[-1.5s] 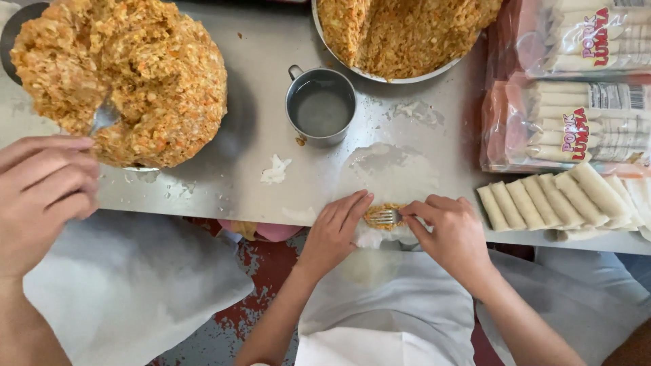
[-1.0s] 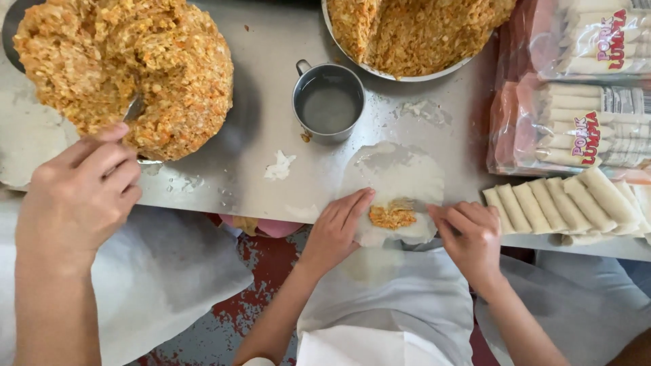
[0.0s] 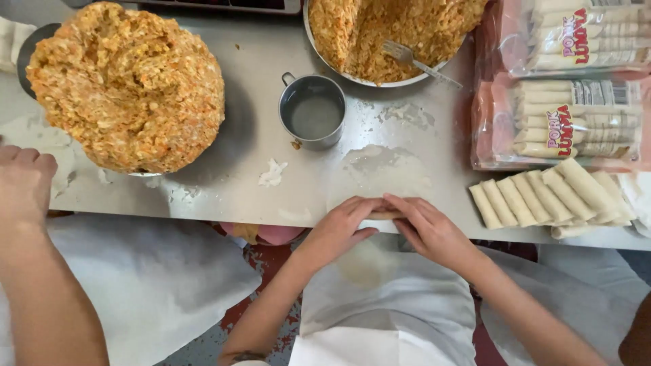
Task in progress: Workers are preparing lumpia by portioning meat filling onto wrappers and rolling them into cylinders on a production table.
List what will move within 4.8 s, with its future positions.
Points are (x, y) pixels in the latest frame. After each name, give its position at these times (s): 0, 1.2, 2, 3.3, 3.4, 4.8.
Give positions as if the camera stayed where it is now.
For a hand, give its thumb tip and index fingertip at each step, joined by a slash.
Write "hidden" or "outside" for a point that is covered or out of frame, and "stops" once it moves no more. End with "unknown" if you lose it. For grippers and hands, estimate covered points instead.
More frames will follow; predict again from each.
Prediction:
lumpia wrapper / roll: (382, 195) (385, 183) (385, 178) (382, 174) (383, 169) (389, 197)
left hand: (378, 233)/(384, 205) (379, 208)/(380, 200) (391, 218)/(381, 193) (375, 183)/(377, 172) (373, 167)/(374, 164) (382, 204)/(384, 179)
right hand: (397, 220)/(385, 195) (401, 203)/(417, 194) (407, 165)/(394, 137) (394, 183)/(393, 177) (396, 164)/(395, 160) (396, 207)/(393, 188)

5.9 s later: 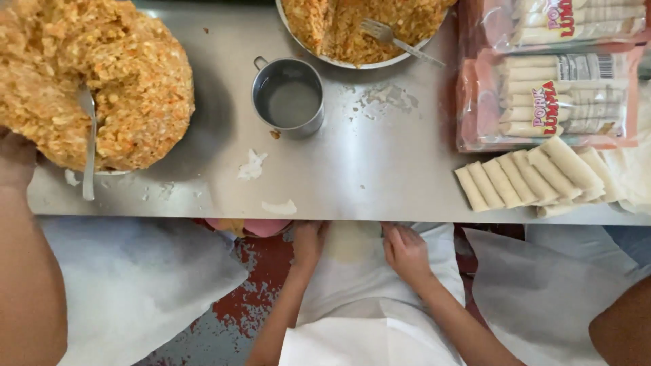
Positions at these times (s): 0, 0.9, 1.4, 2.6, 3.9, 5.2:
lumpia wrapper / roll: hidden (367, 239) (357, 234) (252, 254) (338, 183) (370, 168)
left hand: (330, 218)/(328, 215) (367, 241)/(367, 238) (343, 228)/(341, 225) (216, 250)/(222, 265) (405, 217)/(384, 180) (413, 240)/(381, 172)
right hand: (387, 234)/(383, 225) (369, 242)/(375, 224) (374, 230)/(375, 228) (365, 225)/(366, 235) (289, 138)/(283, 117) (389, 159)/(385, 126)

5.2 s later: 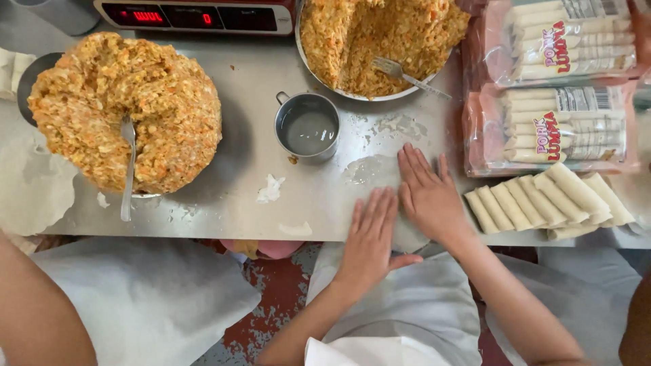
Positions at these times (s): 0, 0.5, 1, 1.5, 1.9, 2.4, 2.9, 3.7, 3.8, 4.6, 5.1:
metal fork: (408, 77) (407, 68) (384, 85) (395, 88) (367, 96) (411, 223) (400, 225) (408, 75) stops
lumpia wrapper / roll: (387, 193) (390, 206) (390, 206) (390, 206) (390, 206) (390, 206) (390, 206) (383, 198) stops
left hand: (427, 264)/(395, 197) (387, 216)/(362, 176) (390, 216)/(364, 176) (393, 216)/(367, 177) (388, 214)/(365, 178) (355, 239)/(356, 199) (359, 255)/(363, 202) (384, 207)/(386, 186) (390, 224)/(390, 206) (370, 207)/(376, 200) (350, 215)/(324, 199)
right hand: (403, 185)/(399, 154) (422, 84)/(421, 77) (403, 86)/(389, 81) (403, 94)/(395, 86) (377, 98)/(368, 94) (431, 225)/(424, 220) (416, 227)/(415, 224) (403, 191)/(395, 153) (396, 220)/(391, 195) (409, 200)/(409, 204) (437, 208)/(435, 208)

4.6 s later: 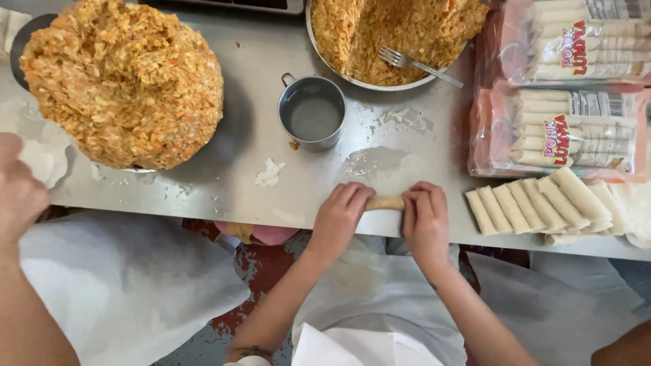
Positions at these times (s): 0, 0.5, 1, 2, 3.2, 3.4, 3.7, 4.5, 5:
lumpia wrapper / roll: (384, 191) (384, 195) (385, 187) (383, 173) (386, 159) (385, 175) (391, 212) (594, 195) (606, 203)
left hand: (368, 199)/(375, 193) (348, 207)/(322, 188) (368, 209)/(366, 198) (384, 194)/(386, 184) (383, 166)/(383, 155) (384, 180)/(382, 168) (383, 216)/(384, 203) (377, 275)/(382, 270) (352, 262)/(373, 249)
right hand: (408, 194)/(408, 198) (436, 204)/(434, 203) (410, 207)/(425, 200) (390, 192)/(390, 184) (392, 162)/(390, 156) (392, 181)/(388, 170) (402, 209)/(394, 191) (603, 205)/outside (389, 290)/(394, 244)

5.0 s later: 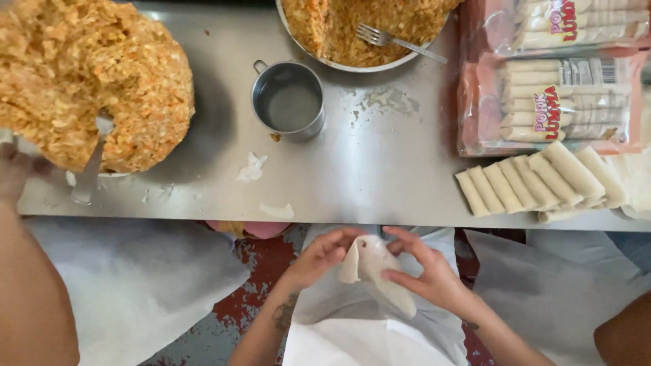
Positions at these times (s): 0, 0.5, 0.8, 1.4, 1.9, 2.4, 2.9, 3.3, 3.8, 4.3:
metal fork: (398, 42) (398, 42) (398, 42) (398, 42) (398, 42) (398, 42) (383, 41) (378, 11) (377, 15) (388, 66)
lumpia wrapper / roll: (374, 268) (379, 201) (373, 182) (373, 181) (367, 182) (359, 181) (371, 182) stops
left hand: (343, 251)/(366, 235) (342, 197)/(343, 200) (372, 184)/(368, 150) (407, 219)/(378, 182) (383, 221)/(332, 175) (378, 227)/(329, 176) (386, 217)/(384, 182) (398, 237)/(414, 207) (383, 218)/(377, 183) (389, 223)/(381, 177)
right hand: (384, 275)/(386, 229) (419, 184)/(423, 163) (389, 157)/(383, 135) (268, 138)/(278, 119) (384, 166)/(369, 135) (376, 189)/(362, 156) (417, 61)/(413, 62) (408, 22)/(403, 22) (369, 8)/(388, 6) (402, 65)/(394, 59)

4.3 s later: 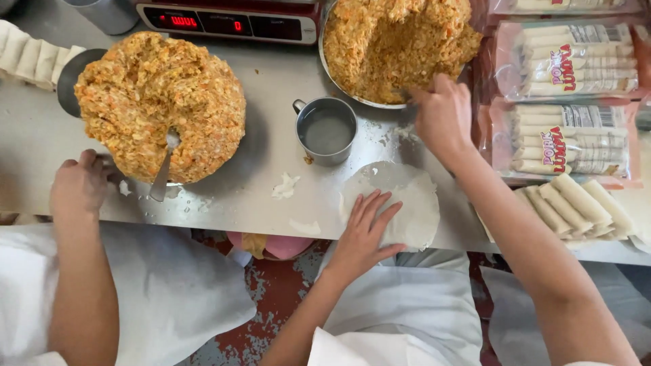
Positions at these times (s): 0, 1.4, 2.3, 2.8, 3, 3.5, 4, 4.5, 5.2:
metal fork: (409, 106) (410, 220) (409, 73) stops
lumpia wrapper / roll: (393, 205) (393, 205) (388, 205) (391, 197) (388, 196) (391, 193) (387, 190) (389, 184) (387, 166)
left hand: (408, 245)/(402, 202) (383, 245)/(383, 215) (381, 236)/(385, 204) (379, 207)/(384, 198) (367, 201)/(341, 179) (391, 215)/(389, 205) (384, 210)/(385, 195) (387, 199)/(387, 180) (376, 167)/(380, 157)
right hand: (421, 106)/(414, 100) (430, 217)/(428, 214) (411, 225)/(400, 210) (408, 198)/(409, 203) (413, 200)/(430, 192) (401, 210)/(418, 193) (387, 214)/(394, 197) (389, 197)/(395, 181) (400, 158)/(395, 156)

